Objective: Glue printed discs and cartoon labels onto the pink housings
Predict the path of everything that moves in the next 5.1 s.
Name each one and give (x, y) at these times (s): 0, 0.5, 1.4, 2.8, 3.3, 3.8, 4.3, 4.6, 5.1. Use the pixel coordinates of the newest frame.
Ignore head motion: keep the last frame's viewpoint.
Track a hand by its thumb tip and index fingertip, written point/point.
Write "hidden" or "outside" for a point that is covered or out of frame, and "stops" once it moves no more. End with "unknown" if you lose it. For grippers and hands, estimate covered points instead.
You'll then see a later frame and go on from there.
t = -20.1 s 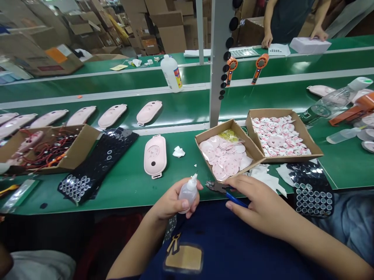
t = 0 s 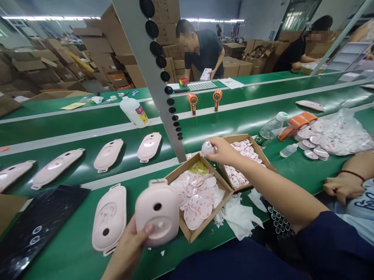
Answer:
small clear glue bottle: (207, 149) (206, 154) (208, 157) stops
pink oval housing: (157, 214) (167, 234) (145, 196) (170, 192) (170, 201) (169, 211) (186, 215) (185, 218) (187, 225)
pink printed disc: hidden hidden hidden (172, 208) (169, 214) (166, 220) (186, 226) (186, 223) (185, 236)
left hand: (153, 218)/(153, 201) (162, 230)/(172, 213) (134, 198)/(138, 185) unknown
right hand: (205, 154)/(204, 148) (207, 161)/(207, 156) (190, 213)/(188, 215) (180, 246)/(177, 215) (257, 192)/(254, 190) (232, 215)/(230, 187) (203, 243)/(190, 237) (200, 268)/(185, 235) (212, 246)/(189, 258)

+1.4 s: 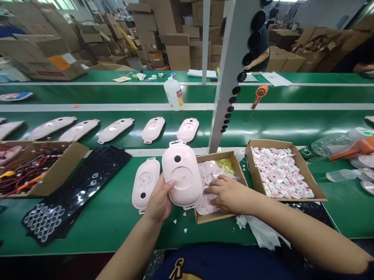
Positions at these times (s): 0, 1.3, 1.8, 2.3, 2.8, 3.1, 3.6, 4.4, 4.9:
pink oval housing: (182, 175) (213, 181) (212, 190) (210, 198) (232, 210) (228, 211) (230, 219) (218, 203) (217, 204)
pink printed disc: hidden (214, 197) (210, 201) (206, 205) (231, 220) (229, 217) (227, 228) (225, 224) (225, 222)
right hand: (215, 203)/(212, 204) (218, 235)/(217, 204) (316, 213)/(311, 210) (284, 228)/(287, 199) (246, 243)/(237, 233) (238, 263)/(227, 227) (253, 248)/(233, 252) (238, 224)/(230, 222) (236, 222)/(248, 184)

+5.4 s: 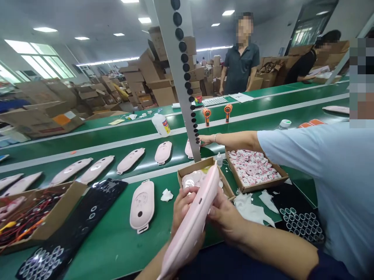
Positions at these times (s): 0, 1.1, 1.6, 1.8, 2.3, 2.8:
small clear glue bottle: (219, 158) (219, 158) (222, 154) (224, 166) (216, 195) (214, 197)
pink oval housing: (192, 222) (171, 198) (167, 201) (182, 193) (195, 188) (196, 189)
pink printed disc: hidden (171, 210) (165, 211) (183, 201) (196, 203) (196, 204)
left hand: (196, 222)/(187, 208) (174, 205)/(165, 198) (166, 208)/(156, 200) (178, 202)/(173, 190) (191, 207)/(185, 184) (192, 208)/(188, 184)
right hand: (210, 216)/(200, 181) (219, 184)/(220, 161) (220, 160)/(222, 154) (220, 175)/(218, 163) (227, 203)/(216, 190) (228, 204)/(216, 191)

